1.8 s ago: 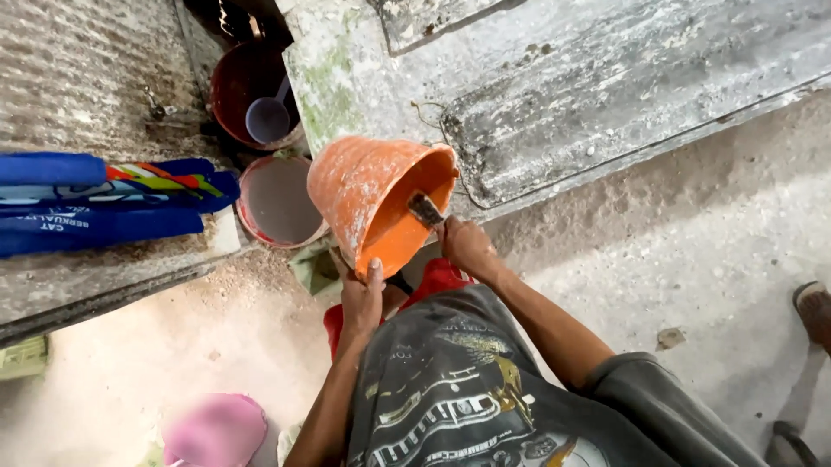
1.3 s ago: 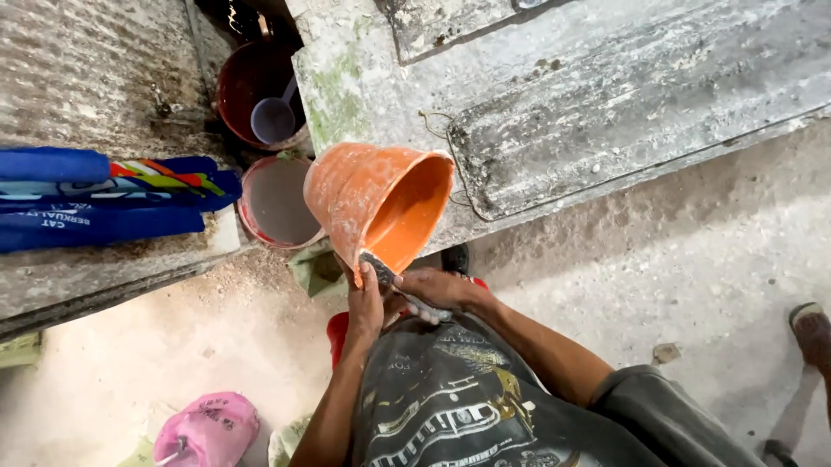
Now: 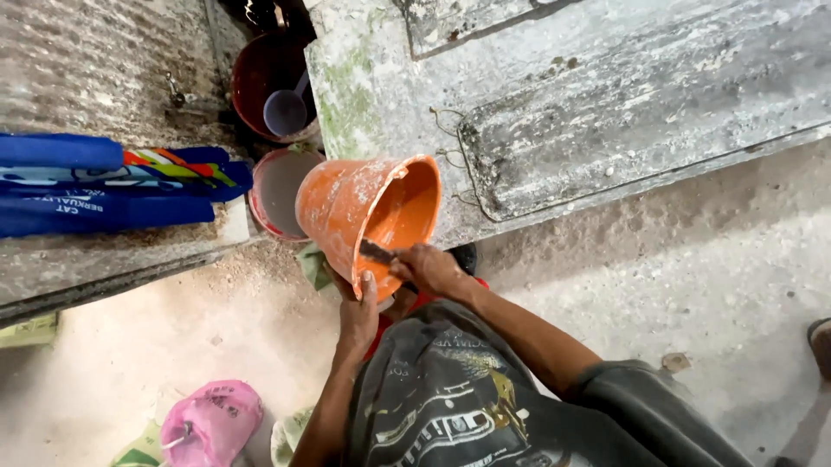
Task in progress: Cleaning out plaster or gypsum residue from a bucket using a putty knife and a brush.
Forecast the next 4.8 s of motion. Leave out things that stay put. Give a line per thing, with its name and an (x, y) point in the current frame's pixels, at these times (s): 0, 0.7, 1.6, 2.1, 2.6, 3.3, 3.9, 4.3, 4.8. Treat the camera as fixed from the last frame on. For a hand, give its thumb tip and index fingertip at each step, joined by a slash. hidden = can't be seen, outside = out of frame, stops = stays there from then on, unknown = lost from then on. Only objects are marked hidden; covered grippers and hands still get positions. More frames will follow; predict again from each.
orange plastic bucket: (369, 219) (369, 222) (384, 206) (387, 199) (372, 205) (376, 196) (379, 196) (380, 195) (374, 191)
putty knife with dark blade and yellow-marked handle: (383, 256) (385, 219) (393, 208) (390, 270) (404, 213) (428, 209) (393, 259) (404, 252) (448, 197)
left hand: (368, 265)/(328, 259) (366, 268)/(314, 256) (364, 254)/(343, 248) (370, 256)/(346, 247) (365, 260)/(331, 253) (365, 254)/(340, 248) (367, 247)/(335, 242) (367, 242)/(334, 238) (372, 238)/(341, 231)
right hand: (393, 265)/(395, 253) (384, 247)/(391, 243) (396, 228)/(393, 209) (368, 247)/(366, 245) (408, 246)/(408, 237) (435, 244)/(435, 229) (411, 261)/(409, 263) (426, 258)/(419, 246) (452, 230)/(460, 222)

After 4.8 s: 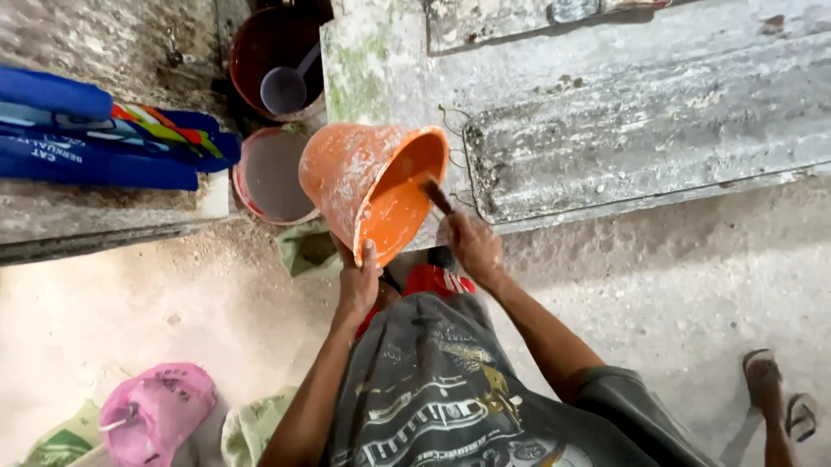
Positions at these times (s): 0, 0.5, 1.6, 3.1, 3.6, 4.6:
orange plastic bucket: (373, 188) (384, 181) (379, 197) (212, 276) (220, 321) (158, 320)
putty knife with dark blade and yellow-marked handle: (440, 200) (399, 260) (422, 254) (363, 209) (360, 250) (278, 233)
left hand: (369, 235)/(333, 226) (369, 227)/(341, 224) (383, 254)/(343, 246) (254, 315)/(249, 303) (259, 354)/(259, 350) (175, 391)/(130, 380)
right hand: (441, 233)/(449, 226) (410, 272)/(415, 265) (447, 260)/(437, 251) (389, 216)/(387, 212) (372, 256)/(382, 248) (275, 256)/(282, 230)

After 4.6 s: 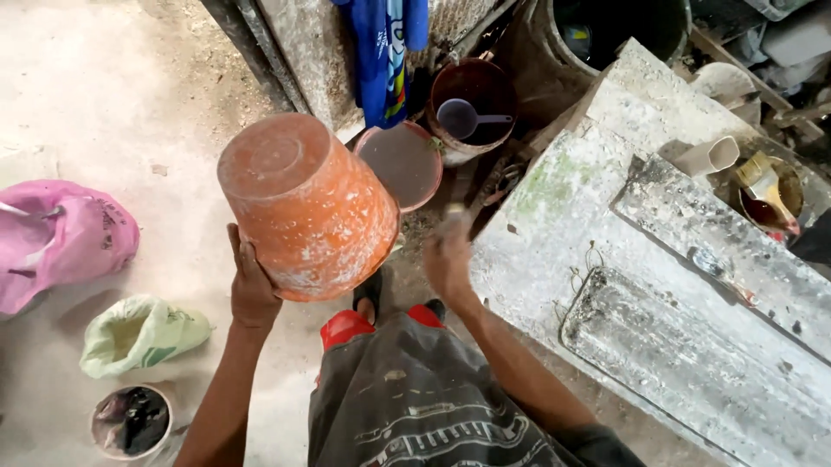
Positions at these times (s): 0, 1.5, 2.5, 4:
orange plastic bucket: (308, 208) (507, 265) (591, 291) (626, 300)
putty knife with dark blade and yellow-marked handle: (454, 218) (458, 263) (657, 249) (688, 262)
left hand: (277, 279)/(241, 238) (456, 258)/(467, 217) (589, 242)/(585, 230) (624, 267)/(630, 241)
right hand: (442, 235)/(453, 217) (471, 273)/(461, 265) (622, 282)/(619, 268) (643, 286)/(638, 286)

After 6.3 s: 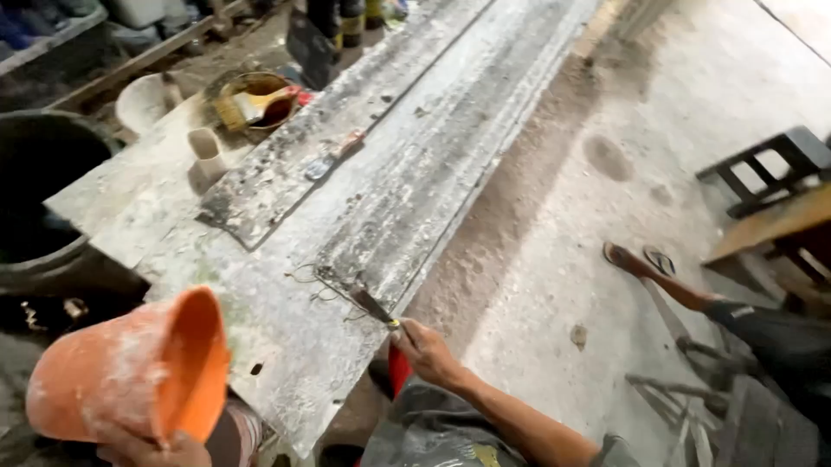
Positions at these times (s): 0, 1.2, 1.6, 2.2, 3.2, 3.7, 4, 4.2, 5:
orange plastic bucket: hidden hidden hidden (235, 262) (265, 314) (256, 312) (266, 329) (268, 318) (264, 360)
putty knife with dark blade and yellow-marked handle: (375, 309) (277, 136) stops
wide yellow paintbrush with red-tipped handle: (257, 106) (244, 60) (260, 11) (270, 20) (254, 280) (226, 303) (253, 298) (236, 307) (273, 340)
right hand: (395, 336)/(400, 338) (253, 58)/(258, 68) (256, 20)/(260, 24) (298, 32)/(301, 33) (266, 277)/(261, 277) (260, 327)/(232, 334) (247, 304)/(254, 303) (235, 320)/(237, 310) (304, 345)/(308, 345)

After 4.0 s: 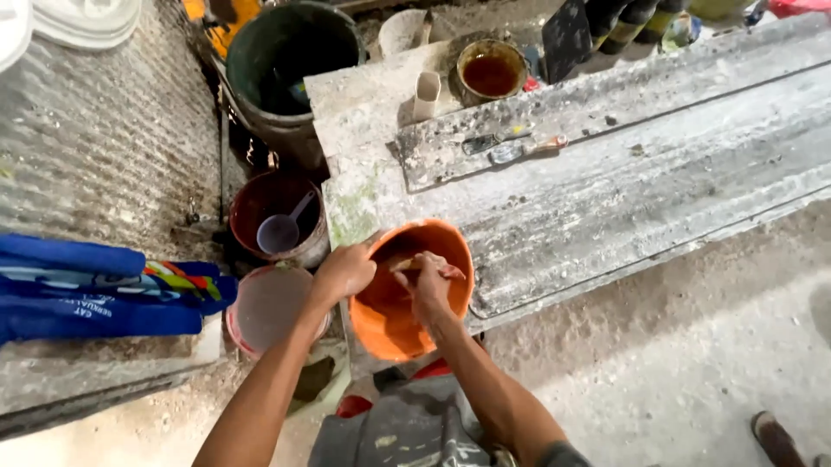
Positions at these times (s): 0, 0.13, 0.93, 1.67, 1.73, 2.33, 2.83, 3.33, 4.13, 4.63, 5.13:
orange plastic bucket: (412, 289) (417, 282) (394, 309) (400, 279) (411, 278) (409, 293) (397, 301) (417, 287) (400, 306) (403, 318) (411, 295)
wide yellow paintbrush with red-tipped handle: (423, 265) (409, 266) (435, 310) (412, 349) (418, 348) (440, 297) (418, 334) (418, 354) (420, 332) (421, 356) (461, 321)
left hand: (374, 263)/(383, 243) (374, 269)/(383, 246) (378, 368)/(357, 324) (370, 330)/(353, 302) (369, 323)/(353, 309) (384, 363)/(363, 333) (387, 362)/(353, 332) (378, 343)/(362, 331) (391, 375)/(377, 356) (384, 378)/(376, 361) (377, 350)/(355, 319)
right hand: (406, 259)/(411, 260) (392, 266)/(396, 258) (426, 317)/(429, 319) (432, 339)/(427, 339) (440, 333)/(440, 336) (422, 298)/(420, 298) (420, 323)/(422, 327) (440, 335)/(441, 340) (421, 325)/(419, 311) (425, 329)/(429, 327) (460, 315)/(467, 318)

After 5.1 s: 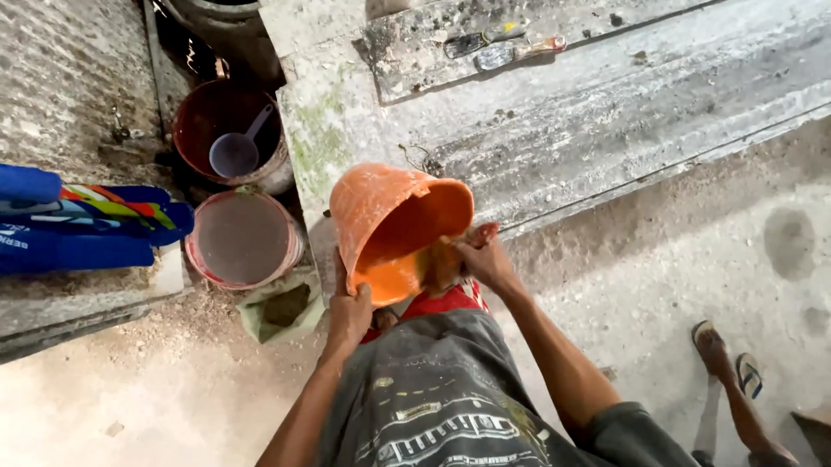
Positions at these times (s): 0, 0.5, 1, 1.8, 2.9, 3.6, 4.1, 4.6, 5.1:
orange plastic bucket: (397, 231) (392, 234) (394, 242) (383, 244) (378, 240) (382, 229) (383, 240) (381, 246) (369, 211)
wide yellow paintbrush with red-tipped handle: (448, 258) (438, 247) (433, 251) (447, 251) (399, 275) (416, 267) (410, 282) (416, 266) (417, 265)
left hand: (363, 290)/(336, 259) (368, 286)/(359, 314) (362, 304)/(347, 282) (360, 304)/(349, 294) (361, 300)/(330, 272) (354, 272)/(332, 264) (359, 278)/(316, 262) (353, 299)/(322, 269) (334, 240)/(323, 238)
right hand: (447, 251)/(453, 255) (435, 265)/(433, 262) (406, 240)/(401, 243) (436, 255)/(435, 257) (405, 252)/(400, 252) (423, 266)/(427, 258) (423, 290)/(420, 286) (408, 256)/(413, 261) (436, 259)/(435, 256)

